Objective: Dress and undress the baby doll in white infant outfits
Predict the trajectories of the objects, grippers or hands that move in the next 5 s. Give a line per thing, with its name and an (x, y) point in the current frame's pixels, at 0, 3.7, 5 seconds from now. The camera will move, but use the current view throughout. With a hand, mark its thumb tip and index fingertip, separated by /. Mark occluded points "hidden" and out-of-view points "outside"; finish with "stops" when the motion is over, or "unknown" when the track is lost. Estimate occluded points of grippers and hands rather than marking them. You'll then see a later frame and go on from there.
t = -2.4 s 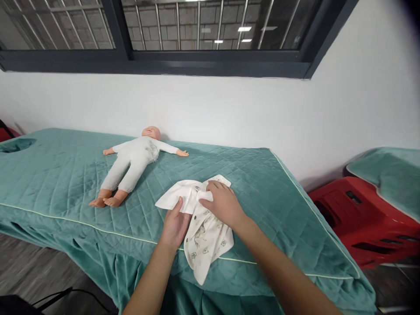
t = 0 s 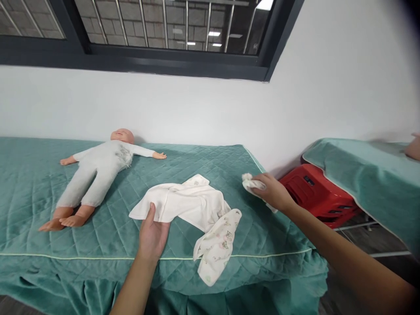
white long-sleeved baby shirt: (194, 207) (202, 218) (187, 178)
left hand: (155, 202)/(157, 193) (200, 199)/(191, 205) (138, 164)/(144, 155)
right hand: (251, 186)/(250, 180) (274, 173)/(273, 173) (227, 152)/(214, 151)

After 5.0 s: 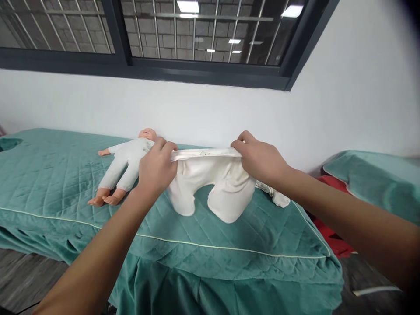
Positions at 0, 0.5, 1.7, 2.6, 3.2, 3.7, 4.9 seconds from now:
white long-sleeved baby shirt: (210, 173) (219, 192) (208, 193) (206, 177) (206, 179) (206, 178) (206, 174)
left hand: (171, 157)/(176, 151) (158, 159)/(157, 155) (197, 175)/(192, 169) (196, 161)/(191, 156) (197, 162)/(191, 161) (196, 162)/(191, 161) (202, 181)/(199, 174)
right hand: (247, 154)/(234, 152) (270, 170)/(261, 162) (214, 177)/(220, 168) (212, 163)/(220, 155) (211, 165)/(219, 160) (203, 168)/(202, 162) (205, 182)/(207, 174)

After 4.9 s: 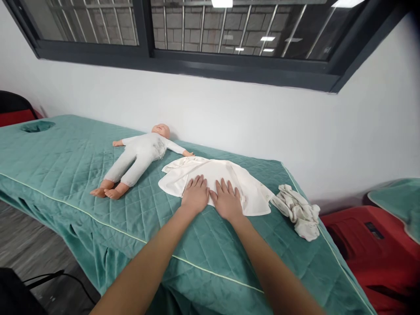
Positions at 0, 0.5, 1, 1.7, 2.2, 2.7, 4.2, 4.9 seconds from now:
white long-sleeved baby shirt: (215, 182) (214, 182) (213, 182) (219, 185) (224, 184) (226, 183) (220, 183) (220, 183)
left hand: (209, 188)/(207, 180) (168, 169)/(167, 160) (167, 158)/(172, 159) (176, 180)/(174, 180) (213, 193)/(212, 194) (213, 195)/(211, 196) (198, 190)/(204, 184) (199, 187)/(198, 180)
right hand: (212, 191)/(217, 181) (195, 172)/(200, 160) (197, 158)/(199, 165) (203, 163)/(205, 159) (214, 166)/(214, 160) (212, 166)/(215, 162) (198, 165)/(202, 157) (199, 161)/(198, 161)

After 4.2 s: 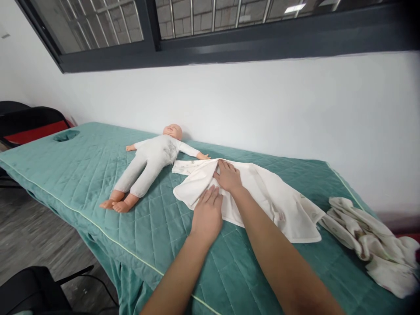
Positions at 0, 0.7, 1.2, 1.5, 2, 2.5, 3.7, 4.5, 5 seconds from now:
left hand: (214, 204)/(221, 196) (216, 200)/(215, 190) (217, 199)/(216, 193) (217, 200)/(216, 194) (214, 204)/(222, 207) (213, 206)/(221, 208) stops
right hand: (214, 171)/(218, 161) (214, 166)/(214, 166) (207, 173)/(213, 162) (209, 171)/(213, 162) (217, 210)/(213, 190) (296, 188)/(299, 192) (317, 193)/(328, 193) (329, 189)/(331, 182) (329, 200)/(330, 185)

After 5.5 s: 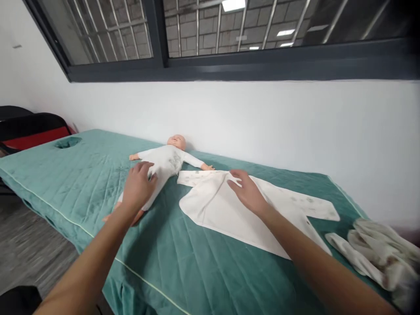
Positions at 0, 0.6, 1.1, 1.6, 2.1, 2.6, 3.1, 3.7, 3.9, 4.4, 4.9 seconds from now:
baby doll with white cloth body: (162, 164) (163, 160) (186, 155) (250, 194) (248, 196) (251, 198) (260, 203) (258, 202) (257, 202) (256, 200) (261, 199)
white long-sleeved baby shirt: (246, 212) (246, 212) (246, 212) (246, 212) (221, 212) (220, 208) stops
left hand: (156, 174)/(155, 166) (148, 156)/(153, 166) unknown
right hand: (230, 179)/(229, 172) (171, 139)/(179, 140) (189, 129)/(207, 126) (253, 164)/(266, 160) (229, 167)/(231, 161) (217, 172)/(217, 169) (223, 177)/(222, 174) (223, 180)/(224, 180) (223, 180)/(222, 179) (237, 173)/(235, 168) (288, 192)/(290, 190)

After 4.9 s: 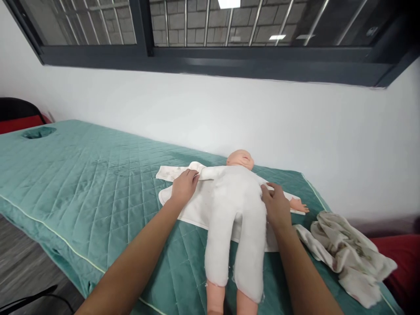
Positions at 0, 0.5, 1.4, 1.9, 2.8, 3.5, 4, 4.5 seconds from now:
baby doll with white cloth body: (238, 192) (227, 189) (218, 184) (218, 187) (218, 187) (218, 187) (216, 186) (213, 189)
white long-sleeved baby shirt: (200, 203) (193, 196) (188, 191) (204, 182) (207, 193) (205, 190) (202, 182) (253, 223)
left hand: (198, 176)/(198, 176) (206, 167)/(207, 172) (210, 158)/(209, 165) (211, 207)/(218, 201) (204, 185)/(207, 184) (232, 176)/(230, 170) (264, 190)/(262, 188) (262, 188)/(267, 186)
right hand: (263, 186)/(266, 184) (252, 184)/(252, 178) (237, 188)/(238, 176) stops

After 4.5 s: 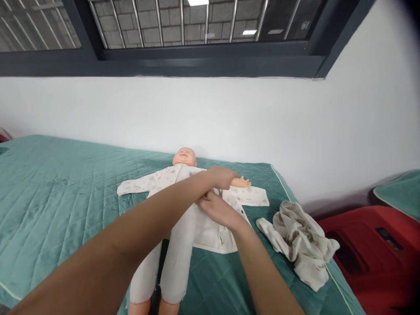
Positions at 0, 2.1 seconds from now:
white long-sleeved baby shirt: (213, 223) (205, 206)
left hand: (227, 185)/(233, 182) (204, 178)/(204, 176)
right hand: (198, 199)/(192, 185) (196, 187)/(197, 171)

